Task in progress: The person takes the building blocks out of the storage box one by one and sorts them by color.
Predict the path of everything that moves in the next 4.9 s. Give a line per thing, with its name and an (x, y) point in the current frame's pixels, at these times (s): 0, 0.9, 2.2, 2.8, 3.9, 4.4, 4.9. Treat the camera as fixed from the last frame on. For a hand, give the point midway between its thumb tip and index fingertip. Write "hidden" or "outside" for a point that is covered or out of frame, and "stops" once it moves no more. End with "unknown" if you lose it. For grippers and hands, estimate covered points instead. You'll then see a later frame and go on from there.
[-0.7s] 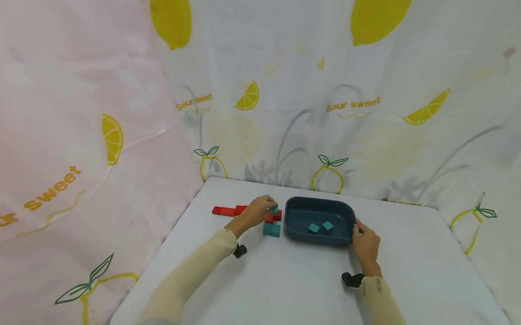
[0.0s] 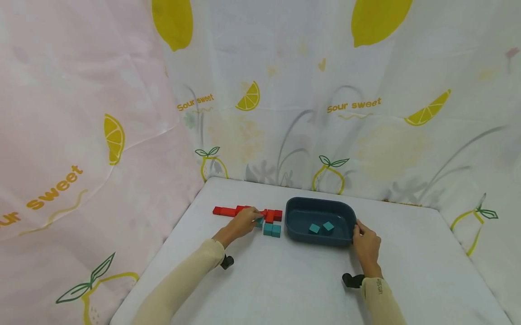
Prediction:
teal cube block: (314, 228) (314, 228) (314, 228) (314, 228) (311, 221) (287, 212) (263, 213)
left hand: (256, 222) (258, 228) (304, 220) (312, 230) (307, 222) (284, 212) (259, 213)

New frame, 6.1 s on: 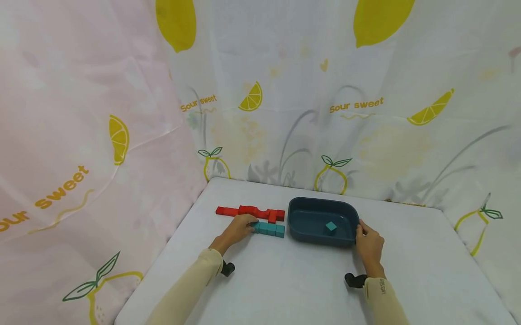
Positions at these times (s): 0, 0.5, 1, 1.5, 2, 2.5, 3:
left hand: (252, 226) (257, 224) (279, 213) (312, 214) (329, 220) (329, 228) (325, 228)

